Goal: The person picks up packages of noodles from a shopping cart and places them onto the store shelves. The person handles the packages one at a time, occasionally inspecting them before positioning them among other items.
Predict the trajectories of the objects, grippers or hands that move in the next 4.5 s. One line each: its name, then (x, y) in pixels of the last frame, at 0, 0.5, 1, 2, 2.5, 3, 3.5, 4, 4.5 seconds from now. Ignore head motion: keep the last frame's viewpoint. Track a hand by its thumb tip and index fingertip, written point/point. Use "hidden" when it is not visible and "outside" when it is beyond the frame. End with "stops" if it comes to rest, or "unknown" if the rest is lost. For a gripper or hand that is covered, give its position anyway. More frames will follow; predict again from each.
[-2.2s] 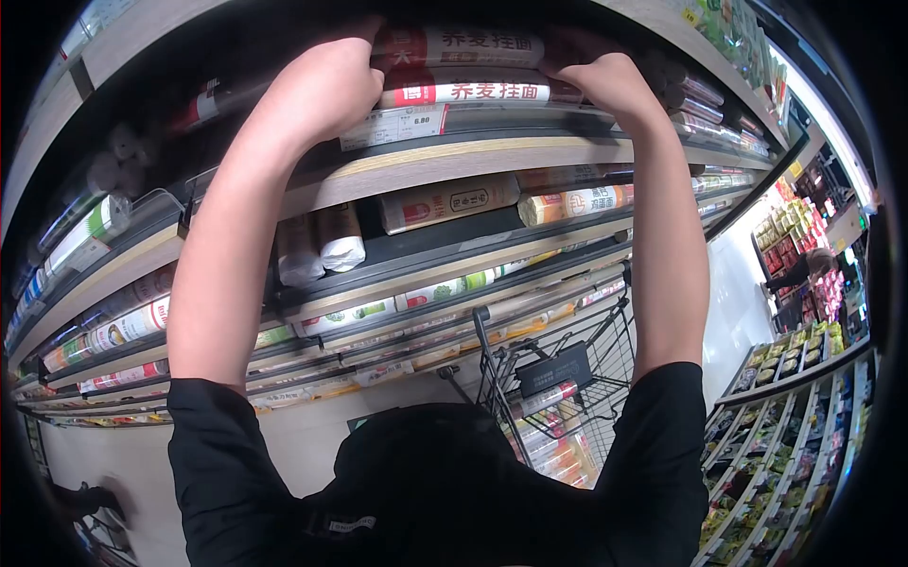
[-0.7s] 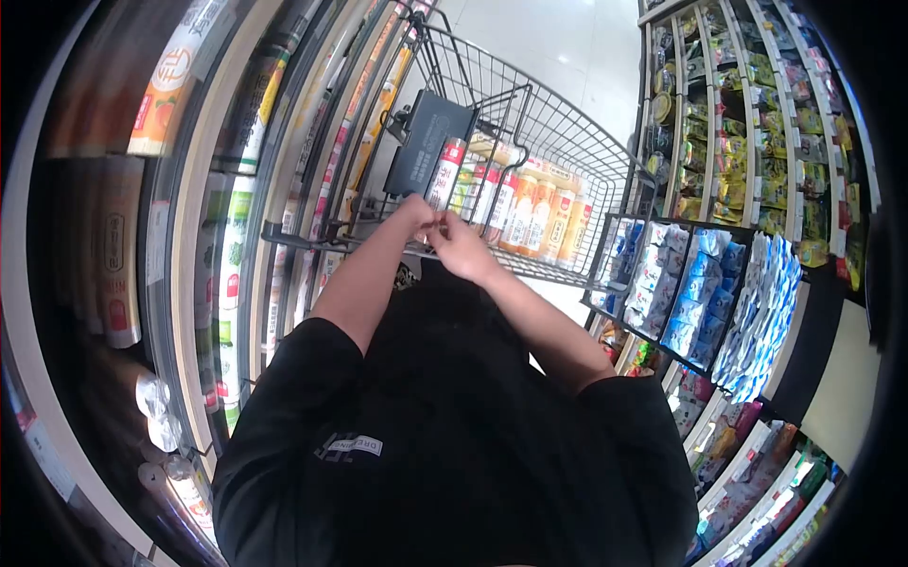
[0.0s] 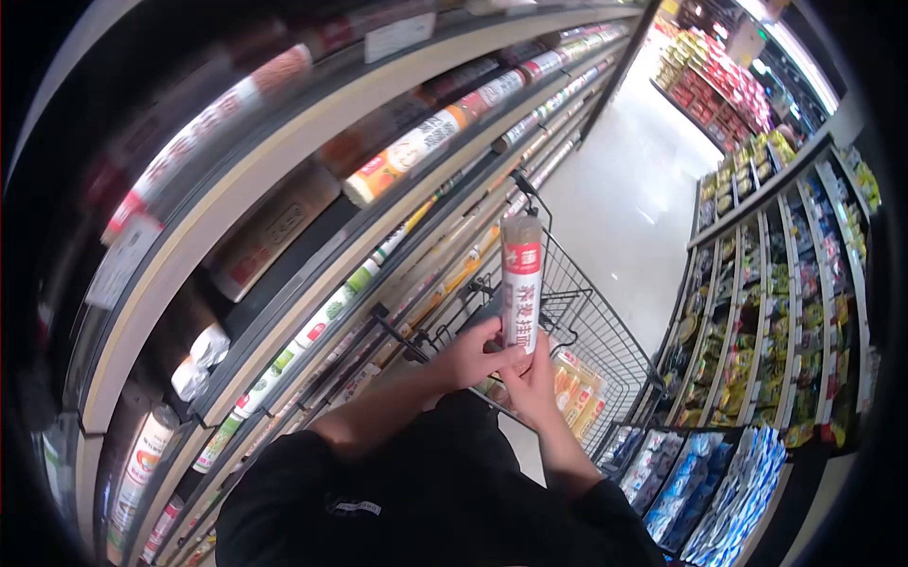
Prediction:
red and white buckwheat noodle pack: (521, 291) (223, 364) (44, 307) (96, 267) (86, 275) (147, 115) (147, 115) (147, 115) hidden
dark gray folding cart seat: (485, 320) (485, 320) (485, 320) (485, 320) (485, 320) (485, 320) (500, 316) (494, 304) (533, 277)
left hand: (518, 357)/(524, 328) (147, 460)/(54, 402) unknown
right hand: (501, 359)/(520, 325) (330, 392)/(285, 325) (47, 329)/(28, 288) (68, 335)/(66, 276) (75, 310)/(70, 272) unknown

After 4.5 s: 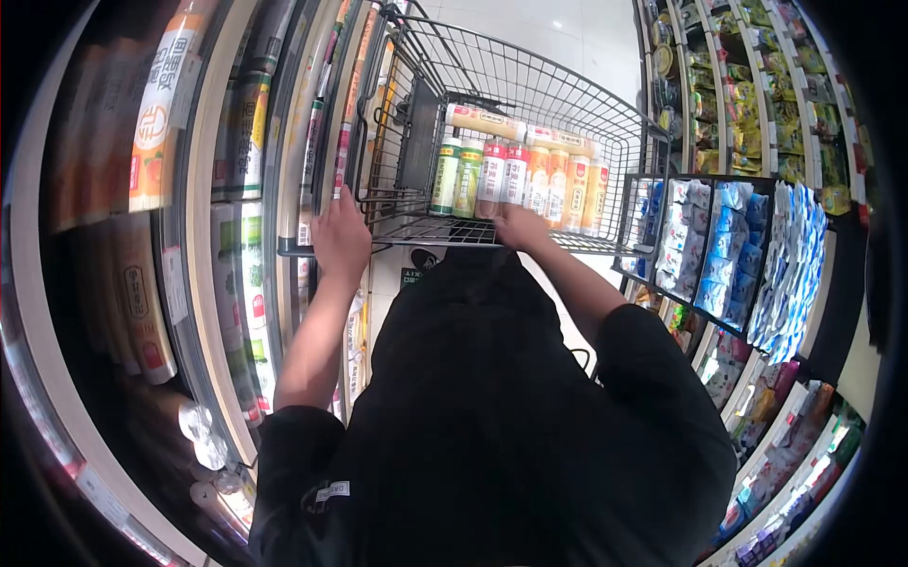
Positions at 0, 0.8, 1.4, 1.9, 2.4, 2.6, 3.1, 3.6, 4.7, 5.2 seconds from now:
pale yellow noodle pack: (594, 197) (594, 197) (594, 197) (594, 197) (606, 161) (605, 158) (614, 134) (399, 267) (148, 368) (150, 332)
wire shopping cart: (511, 149) (549, 86) (561, 66) (549, 80) (528, 98) (526, 104) (534, 113) (413, 242) stops
left hand: (355, 211)/(343, 187) (403, 115)/(389, 97) (407, 71)/(394, 67) (394, 82)/(383, 73) (379, 104)/(367, 94) (375, 112)/(363, 103) (370, 139)/(356, 127) (394, 252)/(380, 206) (193, 426)/(162, 434) (181, 395)/(177, 404)
right hand: (491, 213)/(501, 214) (557, 142)/(562, 152) (559, 121)/(559, 131) (609, 155)/(614, 162) (597, 177)/(600, 177) (595, 172)/(596, 173) (605, 162)/(610, 156) (455, 295)/(437, 244) (127, 317)/(114, 276) (135, 286)/(128, 236)

